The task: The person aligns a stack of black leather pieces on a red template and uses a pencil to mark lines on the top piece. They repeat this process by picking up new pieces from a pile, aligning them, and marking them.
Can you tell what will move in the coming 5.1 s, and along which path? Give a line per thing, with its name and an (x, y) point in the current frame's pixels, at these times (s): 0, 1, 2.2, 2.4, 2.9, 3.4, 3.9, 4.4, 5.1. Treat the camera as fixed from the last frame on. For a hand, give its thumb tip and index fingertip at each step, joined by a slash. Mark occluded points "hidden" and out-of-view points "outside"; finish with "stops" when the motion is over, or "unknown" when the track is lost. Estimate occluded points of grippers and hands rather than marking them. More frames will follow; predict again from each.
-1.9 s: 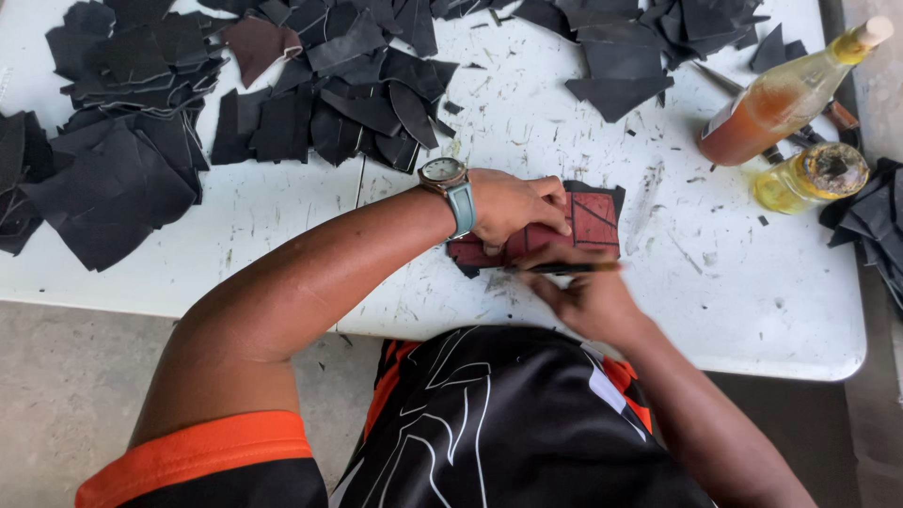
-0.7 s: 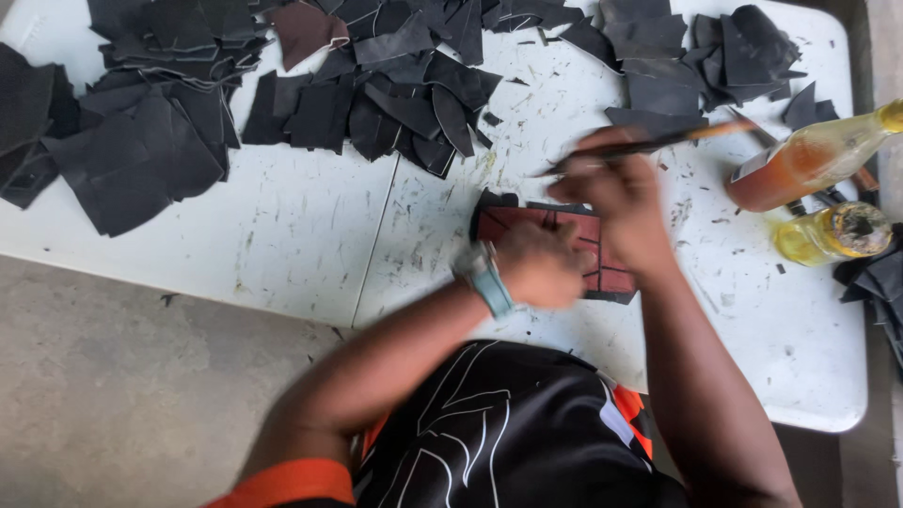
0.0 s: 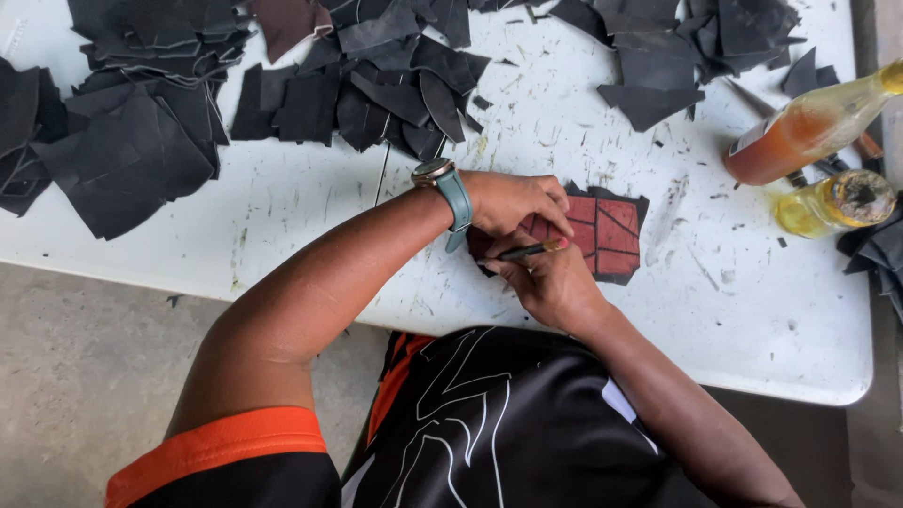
red template with black lines: (562, 234) (563, 235) (551, 235) (549, 230) (542, 242) (538, 233) (536, 226) (545, 244) (533, 158)
black pencil with eraser: (525, 251) (498, 248) (493, 160) (480, 166) (503, 147) (662, 153) (685, 208) (633, 201) (732, 227)
black leather patchwork panel: (562, 237) (562, 238) (550, 235) (548, 229) (541, 241) (543, 232) (542, 225) (582, 252) (582, 252)
left hand: (528, 254)/(568, 236) (509, 241)/(567, 235) (552, 291)/(558, 248) (557, 284)/(559, 247) (570, 271)/(585, 241) (584, 278)/(586, 231) (587, 272)/(597, 217) (530, 294)/(543, 201) (564, 198)/(549, 137)
right hand: (499, 267)/(497, 258) (488, 259)/(490, 254) (473, 203)/(475, 193) (464, 203)/(471, 200) (484, 182)/(487, 177) (622, 184)/(627, 187) (653, 231)/(654, 229) (633, 232)/(641, 204) (728, 255)/(712, 244)

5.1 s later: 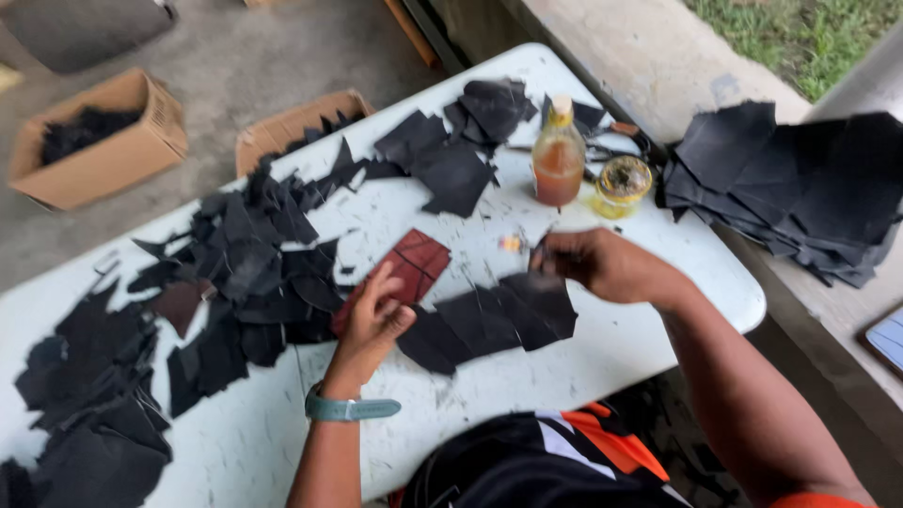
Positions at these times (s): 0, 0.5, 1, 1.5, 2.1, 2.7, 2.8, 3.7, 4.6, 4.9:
red template with black lines: (395, 282) (376, 289) (354, 291) (381, 292) (377, 292) (413, 261) (418, 260) (427, 258) stops
black pencil with eraser: (543, 251) (567, 223) (564, 223) outside (431, 292) (411, 301) (413, 307) (356, 321) (317, 302) (316, 280)
black leather patchwork panel: (487, 322) (460, 273) (464, 268) (784, 124) hidden hidden hidden hidden hidden hidden
leaf-shaped dark leather scrap: (313, 291) (313, 291) (313, 291) (313, 291) (313, 291) (313, 291) (313, 291) (314, 276) (311, 264) (277, 260)
left hand: (417, 306)/(393, 263) (423, 302)/(427, 280) (336, 289)/(396, 254) (422, 325)/(414, 267) (392, 391)/(377, 360) (307, 396)/(291, 380) (298, 394)/(282, 381) (273, 314)/(255, 309) (170, 365)/(154, 357) (261, 363)/(225, 336)
right hand: (555, 271)/(542, 269) (553, 287)/(539, 233) (537, 277)/(524, 231) (880, 143)/(897, 135) (442, 314)/(431, 288) (416, 305)/(389, 293) (408, 296)/(393, 289) (359, 314)/(335, 305) (330, 302)/(305, 287) (333, 289)/(297, 269)

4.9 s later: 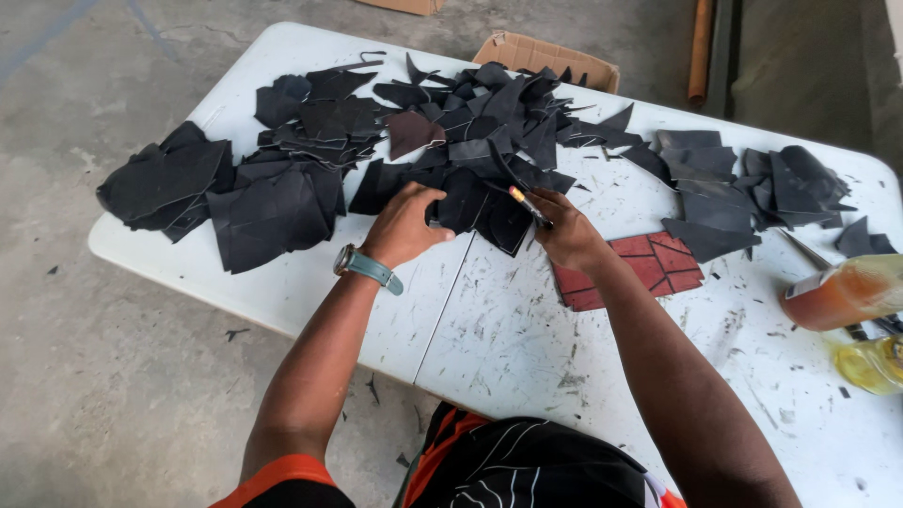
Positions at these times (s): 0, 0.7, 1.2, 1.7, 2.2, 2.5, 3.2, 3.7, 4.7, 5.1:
red template with black lines: (626, 271) (626, 271) (626, 271) (626, 271) (626, 271) (626, 271) (626, 271) (622, 269) (605, 365) (611, 356)
black pencil with eraser: (535, 210) (543, 196) (459, 237) (454, 242) (553, 190) (661, 277) (723, 337) (705, 349) (672, 370) (674, 370)
black leather patchwork panel: (406, 190) (410, 188) (411, 191) (409, 190) (448, 137) (586, 296) (647, 384) (599, 347) stops
leaf-shaped dark leather scrap: (505, 168) (511, 156) (531, 215) stops
left hand: (452, 237)/(443, 194) (454, 220)/(463, 196) (429, 229)/(417, 196) (419, 215)/(410, 200) (381, 147)/(399, 145) (559, 302)/(602, 315) (643, 367)/(648, 363) (559, 327)/(563, 299) (542, 271)/(576, 298) (541, 274)/(572, 297)
right hand: (541, 229)/(529, 190) (549, 221)/(539, 192) (479, 236)/(458, 202) (483, 239)/(451, 202) (520, 194)/(516, 181) (632, 304)/(612, 273) (670, 358)/(679, 332) (656, 290)/(721, 268) (662, 390)/(696, 350) (652, 387)/(696, 355)

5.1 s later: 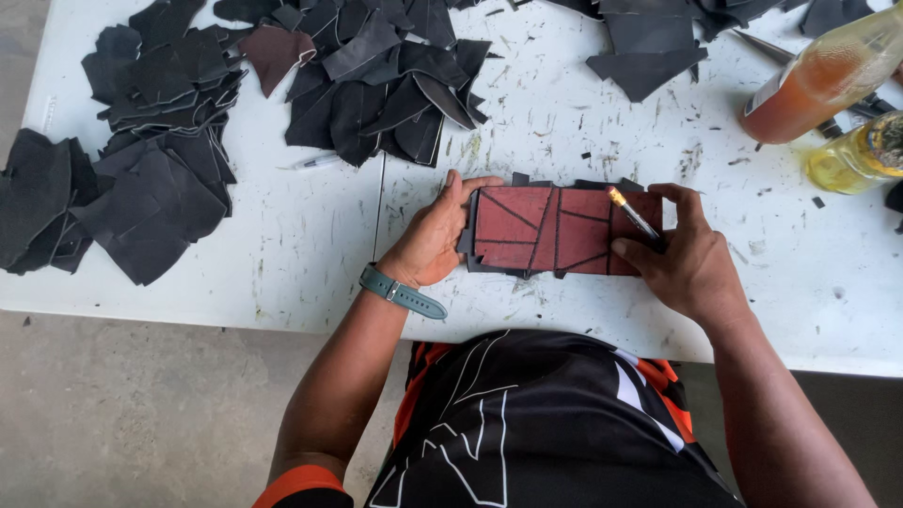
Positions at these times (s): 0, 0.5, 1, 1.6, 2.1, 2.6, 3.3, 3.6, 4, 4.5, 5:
red template with black lines: (567, 230) (565, 234) (564, 236) (562, 238) (564, 238) (567, 238) (569, 235) (573, 234) (573, 232) (571, 226) (585, 207)
black pencil with eraser: (639, 222) (638, 221) (634, 223) (630, 224) (635, 223) (724, 183) (682, 174) (687, 172) (690, 167) (681, 165) (718, 163)
black leather patchwork panel: (560, 224) (557, 227) (555, 230) (555, 231) (554, 233) (558, 223) (565, 227) (566, 227) (565, 225) (570, 217) (584, 202)
left hand: (451, 172)/(505, 182) (449, 175)/(502, 187) (446, 175)/(504, 189) (443, 173)/(503, 188) (446, 177)/(502, 186) (499, 236)/(509, 192) (502, 222)/(512, 185) (464, 179)/(507, 171) (456, 173)/(505, 163) (495, 224)/(508, 174) (509, 207)/(518, 160)
right hand: (617, 248)/(663, 195) (613, 254)/(658, 194) (613, 256)/(656, 199) (611, 256)/(653, 197) (612, 255)/(652, 196) (644, 234)/(677, 176) (635, 233)/(654, 204) (637, 232)/(658, 206) (638, 232)/(666, 200) (652, 230)/(644, 207) (667, 192)/(665, 183)

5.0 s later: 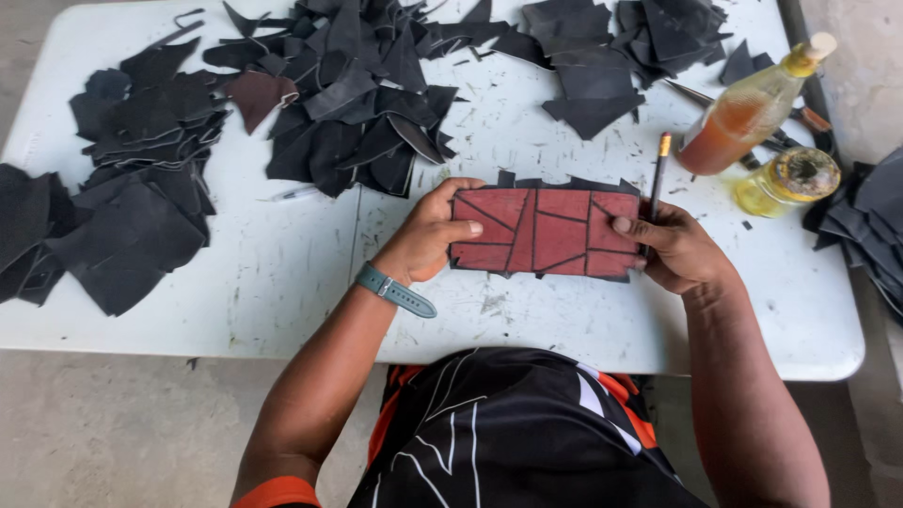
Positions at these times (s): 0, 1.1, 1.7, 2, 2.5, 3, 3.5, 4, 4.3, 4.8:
red template with black lines: (545, 231) (533, 224) (535, 225) (529, 216) (519, 250) (523, 256) (563, 240) (566, 227) stops
black pencil with eraser: (656, 195) (631, 192) (636, 215) (657, 215) (699, 217) (709, 266) hidden hidden hidden hidden
black leather patchwork panel: (545, 226) (537, 220) (537, 220) (544, 213) (545, 238) (548, 245) (581, 210) (572, 214) stops
left hand: (478, 229)/(485, 186) (469, 227)/(478, 184) (471, 221)/(478, 182) (465, 217)/(467, 173) (465, 240)/(477, 201) (463, 244)/(473, 207) (479, 220)/(491, 172) (487, 212)/(501, 166) stops
right hand: (616, 219)/(613, 211) (605, 240)/(601, 205) (602, 236)/(602, 228) (624, 217)/(618, 213) (670, 237)/(683, 215) (630, 256)/(652, 221) (676, 213)/(669, 187) (692, 214)/(654, 191) (690, 216)/(655, 196) (695, 213)/(658, 198)

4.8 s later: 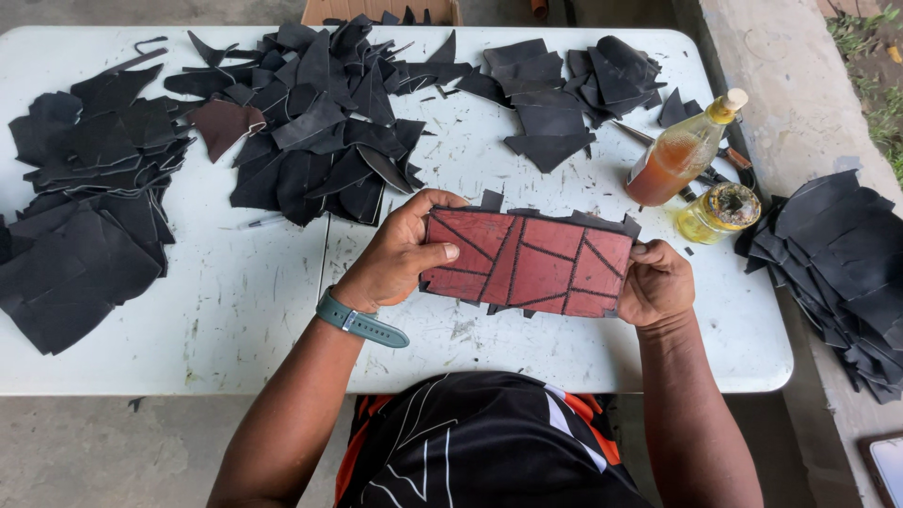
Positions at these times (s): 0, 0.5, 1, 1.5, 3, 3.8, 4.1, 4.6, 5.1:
red template with black lines: (525, 264) (529, 264) (527, 259) (524, 259) (626, 316) (630, 325) stops
black leather patchwork panel: (531, 255) (530, 256) (523, 254) (521, 254) (475, 272) (481, 280) (477, 280) (490, 272) (486, 256)
left hand: (453, 250)/(465, 207) (456, 253)/(469, 209) (452, 250)/(462, 206) (454, 252)/(463, 208) (438, 272)/(440, 246) (461, 257)/(459, 239) (462, 250)/(461, 245) (474, 252)/(467, 225) (465, 253)/(467, 221)
right hand: (640, 248)/(608, 235) (636, 253)/(604, 247) (656, 228)/(569, 219) (585, 266)/(560, 212) (674, 308)/(673, 278) (476, 257)/(473, 221) (475, 251)/(475, 244) (484, 237)/(483, 235) (485, 242)/(487, 204)

